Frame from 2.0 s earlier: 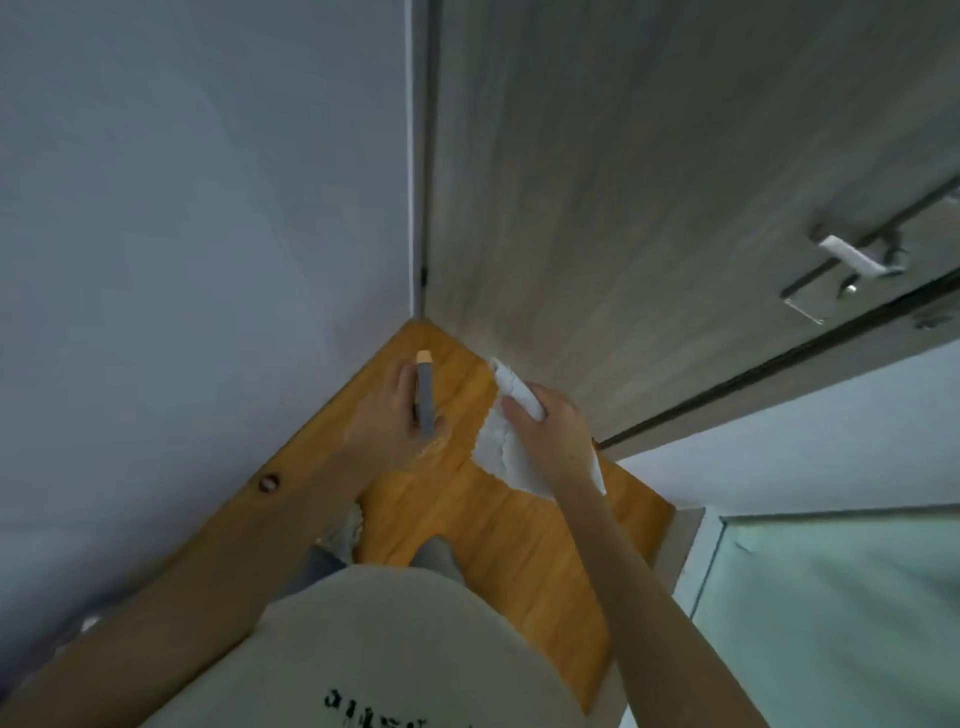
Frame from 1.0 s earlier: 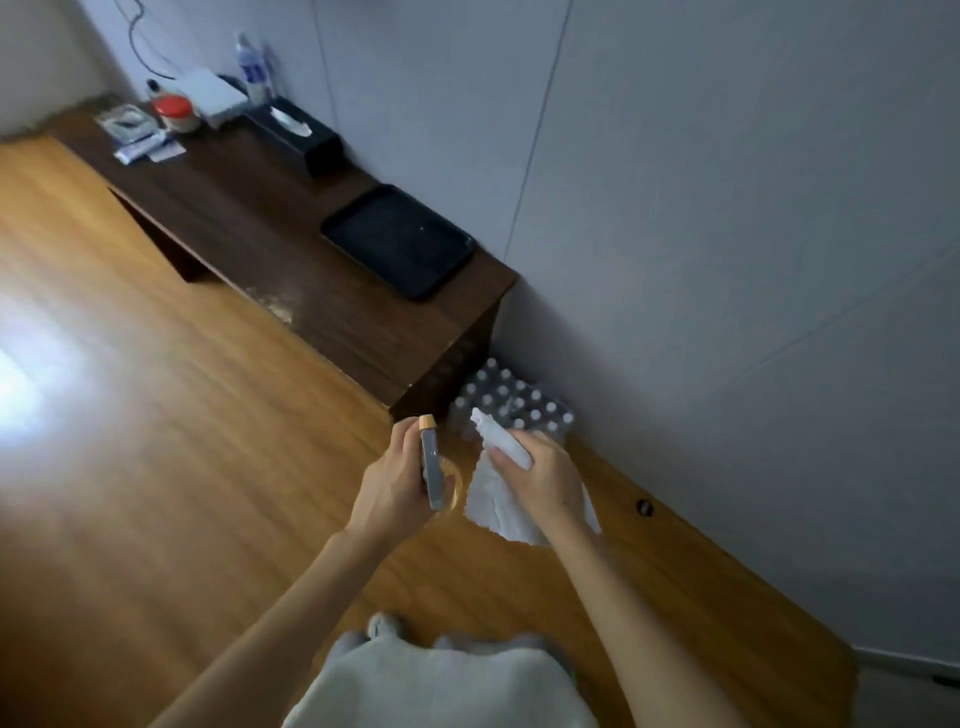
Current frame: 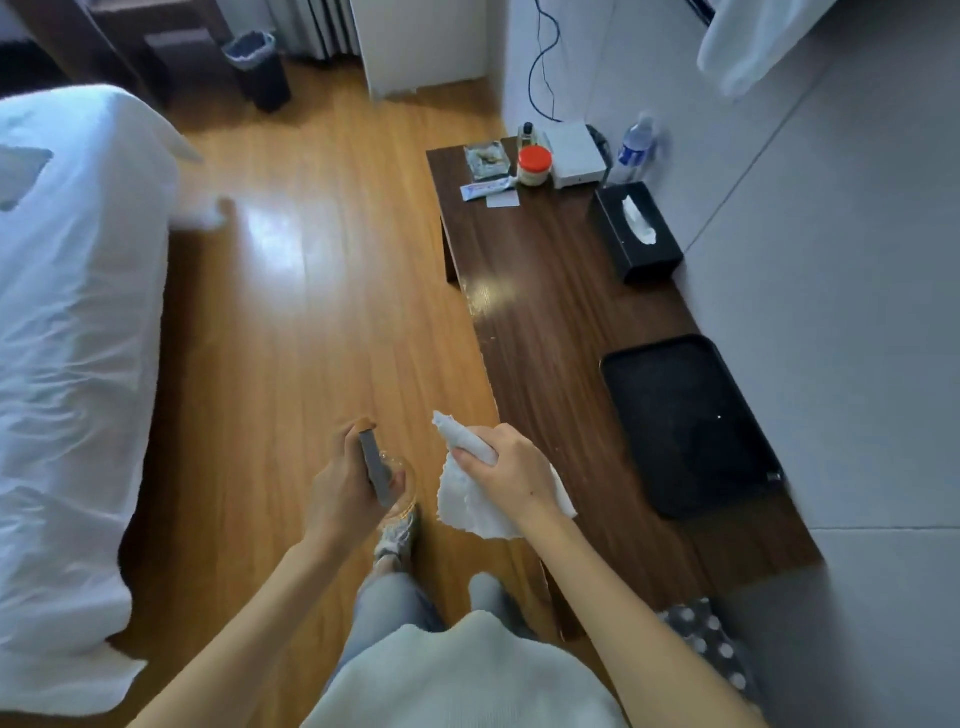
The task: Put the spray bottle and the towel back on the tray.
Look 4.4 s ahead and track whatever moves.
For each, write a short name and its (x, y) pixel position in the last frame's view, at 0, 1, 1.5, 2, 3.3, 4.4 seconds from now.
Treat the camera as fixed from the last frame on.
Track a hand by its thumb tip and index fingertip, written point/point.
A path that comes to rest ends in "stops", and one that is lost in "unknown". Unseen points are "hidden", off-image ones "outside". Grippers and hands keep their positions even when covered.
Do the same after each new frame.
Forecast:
white towel: (483, 485) (619, 459) (687, 456) (700, 439) (740, 425) (742, 453)
clear spray bottle with grey and orange nozzle: (381, 474) (583, 376) (663, 366) (713, 372) stops
left hand: (401, 479)/(374, 443) (584, 379)/(612, 344) (665, 374)/(694, 342) (717, 371)/(741, 346) (774, 397)/(783, 403) (704, 458)/(738, 451)
right hand: (460, 443)/(458, 430) (646, 425)/(650, 434) (716, 430)/(717, 434) (728, 427)/(731, 432) (778, 456)/(751, 455) (716, 456)/(752, 460)

